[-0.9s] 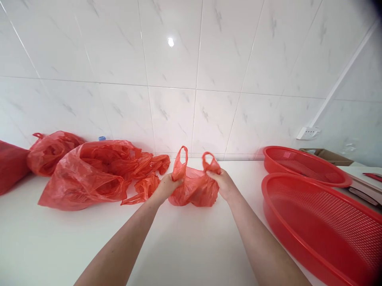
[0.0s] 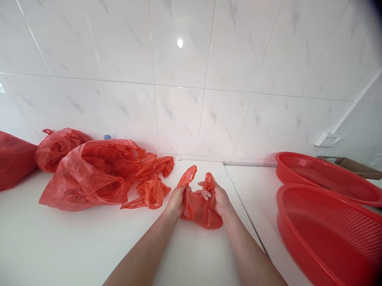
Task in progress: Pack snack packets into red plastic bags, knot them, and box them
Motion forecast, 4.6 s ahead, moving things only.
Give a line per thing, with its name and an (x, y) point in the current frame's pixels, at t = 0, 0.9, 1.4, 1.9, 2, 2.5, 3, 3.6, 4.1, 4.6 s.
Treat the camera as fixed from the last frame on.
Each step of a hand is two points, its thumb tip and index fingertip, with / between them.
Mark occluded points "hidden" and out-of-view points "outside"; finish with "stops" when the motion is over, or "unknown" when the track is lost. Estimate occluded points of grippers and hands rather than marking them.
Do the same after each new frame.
small red plastic bag of snack packets: (201, 208) (200, 210) (197, 209) (198, 210) (199, 209) (198, 199) (200, 202) (201, 209) (201, 213) (204, 247)
left hand: (190, 184)/(187, 191) (191, 183)/(195, 196) (188, 182)/(191, 184) (192, 184)/(194, 187) (191, 183)/(193, 186) (171, 180)/(174, 187) (183, 184)/(181, 179) (202, 199)/(198, 191) (200, 195)/(199, 201) (197, 224)/(192, 234)
right hand: (213, 178)/(200, 184) (200, 184)/(193, 183) (197, 187)/(189, 185) (201, 188)/(196, 182) (201, 187)/(197, 180) (220, 182)/(220, 178) (224, 181)/(223, 176) (200, 190)/(198, 192) (200, 187)/(204, 201) (219, 182)/(209, 190)

